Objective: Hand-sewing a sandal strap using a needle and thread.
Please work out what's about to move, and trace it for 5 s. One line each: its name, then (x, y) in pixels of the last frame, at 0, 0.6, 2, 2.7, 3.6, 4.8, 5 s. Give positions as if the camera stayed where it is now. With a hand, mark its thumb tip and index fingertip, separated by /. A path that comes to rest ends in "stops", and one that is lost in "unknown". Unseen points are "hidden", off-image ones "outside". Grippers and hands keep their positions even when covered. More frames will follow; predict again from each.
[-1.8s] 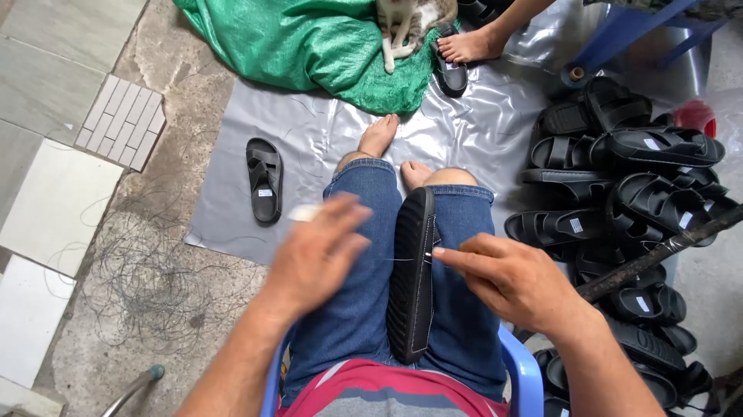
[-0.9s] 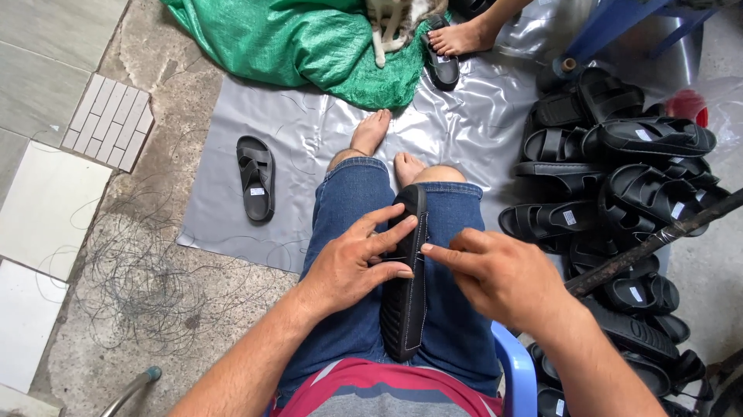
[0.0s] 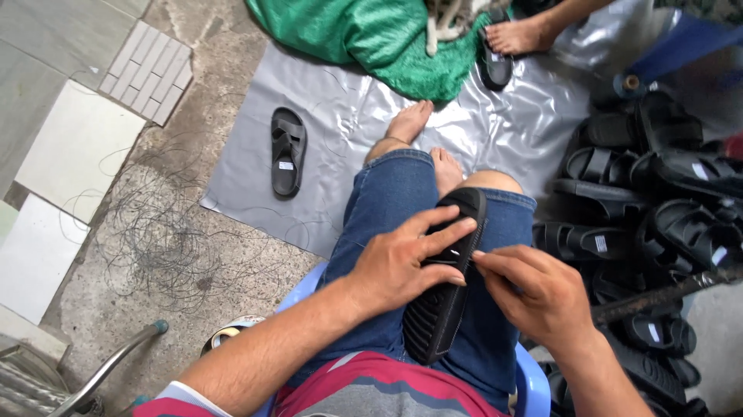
sewing awl needle: (469, 255) (468, 261) (469, 270) (474, 271) (484, 265) (470, 250) (470, 251)
thin pale sewing thread: hidden (455, 263) (461, 267) (458, 279) (462, 260) hidden hidden
left hand: (461, 280)/(470, 222) (445, 273)/(462, 273) (448, 292)/(452, 289) (420, 271)/(438, 239) (428, 271)/(447, 254) (460, 270)/(471, 215) (462, 266)/(470, 213)
right hand: (484, 266)/(477, 260) (487, 283)/(472, 261) (469, 280)/(468, 265) (479, 280)/(482, 269) (485, 270)/(477, 263) (508, 280)/(476, 255) (502, 276)/(475, 253)

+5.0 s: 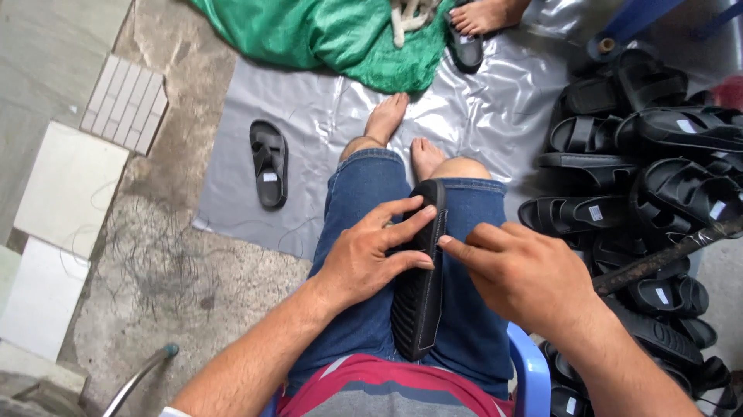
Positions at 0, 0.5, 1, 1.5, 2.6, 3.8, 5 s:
sewing awl needle: (440, 242) (441, 241) (443, 243) (440, 244) (511, 276) (463, 247) (440, 242)
thin pale sewing thread: hidden hidden (413, 257) (426, 246) (466, 262) (435, 269) (413, 247)
left hand: (431, 259)/(431, 204) (436, 262)/(434, 205) (379, 268)/(383, 267) (414, 247)/(408, 226) (441, 257)/(446, 249) (393, 277)/(403, 279) (396, 250)/(410, 209)
right hand: (475, 263)/(444, 243) (459, 255)/(445, 243) (464, 260)/(447, 241) (459, 265)/(445, 241) (485, 309)/(484, 214) (449, 250)/(449, 242) (482, 261)/(447, 240)

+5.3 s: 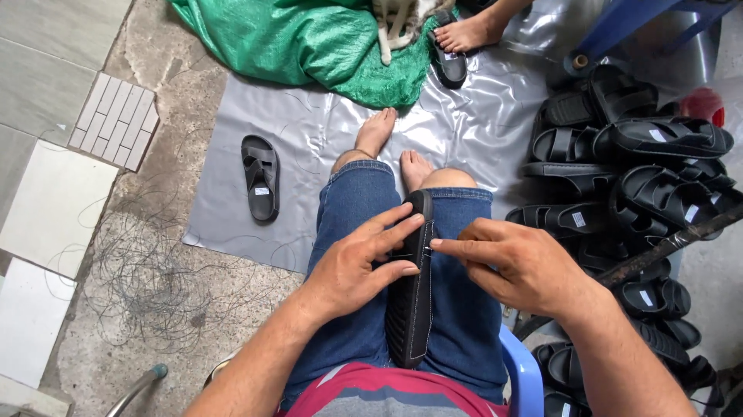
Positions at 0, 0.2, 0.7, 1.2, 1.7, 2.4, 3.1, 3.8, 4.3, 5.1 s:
sewing awl needle: (428, 248) (426, 247) (429, 247) (427, 244) (427, 247) (429, 251) (461, 253) (442, 262) (445, 259) (449, 252)
thin pale sewing thread: hidden hidden hidden hidden (399, 267) (419, 259) (438, 252) (431, 258) (437, 268) (432, 252)
left hand: (411, 272)/(420, 219) (411, 270)/(419, 220) (419, 268)/(424, 223) (425, 265)/(423, 208) (377, 289)/(381, 290) (397, 256)/(434, 225) (426, 256)/(433, 247) (415, 281)/(418, 274) (389, 269)/(398, 236) (402, 270)/(417, 247)
right hand: (472, 264)/(432, 244) (472, 264)/(430, 244) (462, 258)/(433, 244) (445, 257)/(433, 245) (448, 268)/(433, 247) (474, 281)/(439, 245) (450, 263)/(438, 222) (435, 272)/(438, 262) (458, 268)/(447, 237) (443, 248)/(436, 243)

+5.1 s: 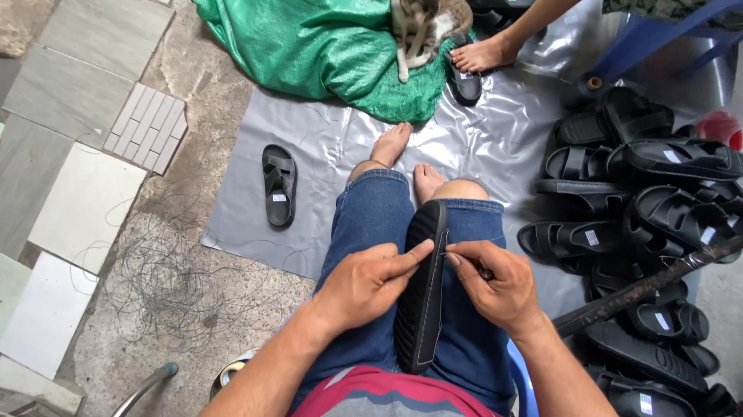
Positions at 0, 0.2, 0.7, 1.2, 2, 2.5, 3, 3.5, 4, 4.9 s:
sewing awl needle: (460, 256) (457, 259) (438, 246) (437, 244) (446, 242) (447, 244) (448, 247) (475, 259) (504, 271) hidden
thin pale sewing thread: (443, 255) (441, 255) (417, 252) hidden hidden (428, 257) (438, 250) (456, 253) (475, 256) (443, 257)
left hand: (414, 271)/(428, 249) (402, 267)/(422, 248) (403, 259)/(412, 216) (423, 268)/(432, 221) (444, 264)/(443, 213) (414, 267)/(416, 263) (423, 256)/(432, 249) (418, 255)/(453, 227) (450, 254)/(454, 245) (413, 267)/(419, 226)
right hand: (454, 251)/(448, 247) (455, 262)/(453, 250) (475, 264)/(444, 244) (477, 261)/(439, 242) (463, 253)/(451, 244) (465, 258)/(452, 243) (466, 266)/(450, 242) (495, 282)/(460, 242) (479, 291)/(482, 217) (496, 248)/(495, 212)

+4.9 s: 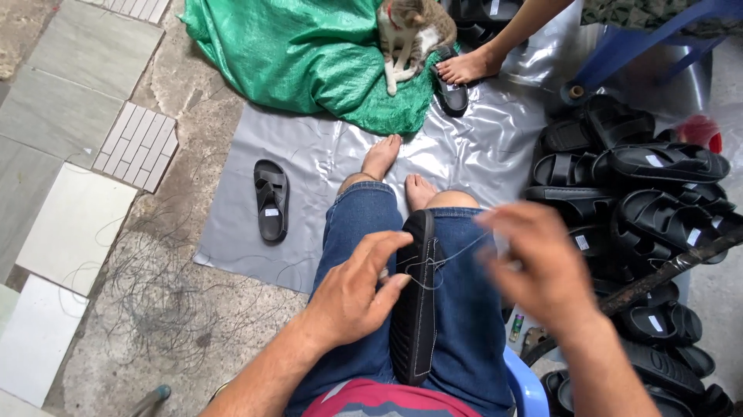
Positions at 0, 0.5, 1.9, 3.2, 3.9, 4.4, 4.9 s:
sewing awl needle: hidden hidden (427, 248) (429, 248) (434, 251) (461, 255) (490, 260)
thin pale sewing thread: (432, 268) (424, 246) hidden hidden hidden (445, 256) (454, 247)
left hand: (402, 279)/(407, 238) (362, 332)/(396, 339) (418, 270)/(420, 218) (429, 272)/(425, 217) (413, 260)/(425, 256) (411, 254)/(439, 227) (434, 254)/(436, 244)
right hand: (483, 256)/(481, 221) (438, 254)/(434, 244) (462, 257)/(430, 247) (443, 257)/(435, 245) (447, 268)/(437, 249) (503, 276)/(463, 234) (468, 279)/(469, 208)

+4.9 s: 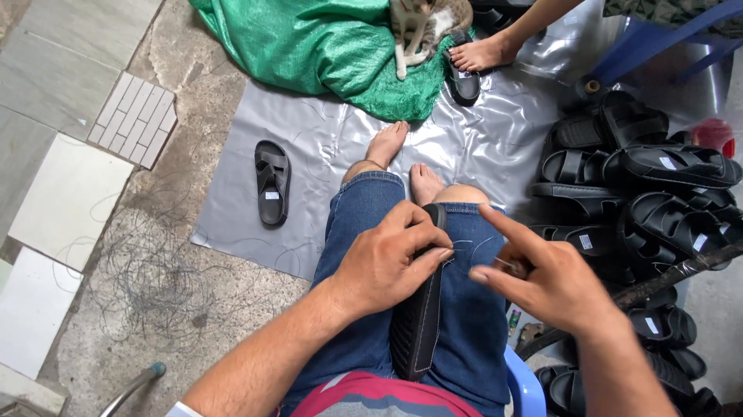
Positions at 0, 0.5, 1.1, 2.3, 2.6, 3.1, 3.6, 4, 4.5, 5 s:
sewing awl needle: (503, 263) (451, 260) hidden hidden (441, 242) (444, 240) (445, 241) (453, 242) (449, 244) (494, 234)
thin pale sewing thread: (467, 248) (438, 254) (445, 256) (417, 251) (418, 248) (422, 249) (426, 250) (430, 251) (431, 249) (467, 242)
left hand: (446, 255)/(448, 244) (424, 267)/(433, 265) (400, 257)/(411, 232) (326, 220)/(333, 243) (400, 253)/(412, 218) (433, 261)/(441, 221) (436, 264)/(440, 220) (404, 255)/(408, 249) (425, 248)/(424, 227) (435, 251)/(461, 229)
right hand: (479, 281)/(484, 208) (449, 272)/(453, 263) (461, 264)/(452, 241) (496, 264)/(468, 232) (483, 262)/(446, 240) (480, 254)/(449, 238) (467, 252)/(450, 240) (471, 257)/(460, 243) (470, 265)/(455, 242) (530, 264)/(494, 225)

